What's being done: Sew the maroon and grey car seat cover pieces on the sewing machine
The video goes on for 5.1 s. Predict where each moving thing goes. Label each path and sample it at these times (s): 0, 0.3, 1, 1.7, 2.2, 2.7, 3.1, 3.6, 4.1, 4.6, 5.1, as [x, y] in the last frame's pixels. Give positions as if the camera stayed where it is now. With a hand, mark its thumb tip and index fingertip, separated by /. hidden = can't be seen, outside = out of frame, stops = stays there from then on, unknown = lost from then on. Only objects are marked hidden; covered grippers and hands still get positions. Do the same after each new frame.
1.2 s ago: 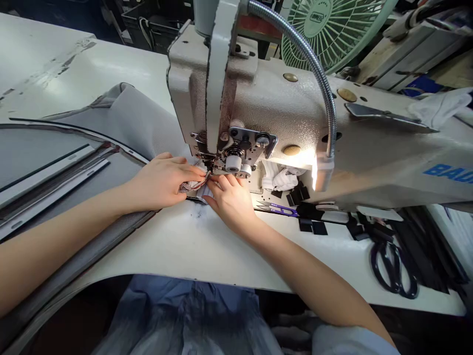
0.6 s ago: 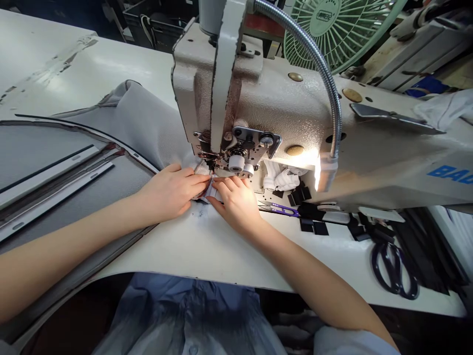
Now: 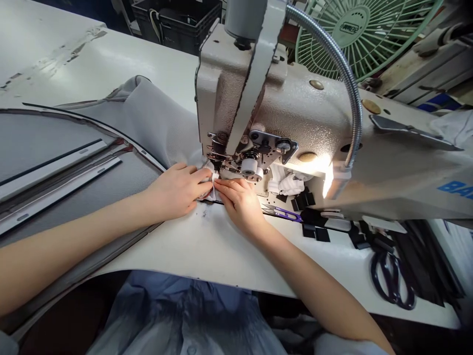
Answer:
grey and maroon car seat cover: [106, 173] [107, 173] [113, 170] [109, 172] [103, 176] [95, 221] [89, 250] stops
left hand: [193, 193]/[204, 189] [193, 193]/[205, 184] [199, 184]/[207, 181] [199, 186]/[204, 185] [201, 149]/[187, 144] unknown
right hand: [220, 191]/[212, 185] [218, 191]/[212, 184] [221, 186]/[217, 178] [222, 187]/[216, 179] [201, 189]/[201, 185] [207, 208]/[204, 194] [206, 214]/[206, 198] [220, 191]/[219, 191] [222, 194]/[219, 193] [222, 195]/[215, 194] [218, 188]/[221, 190]

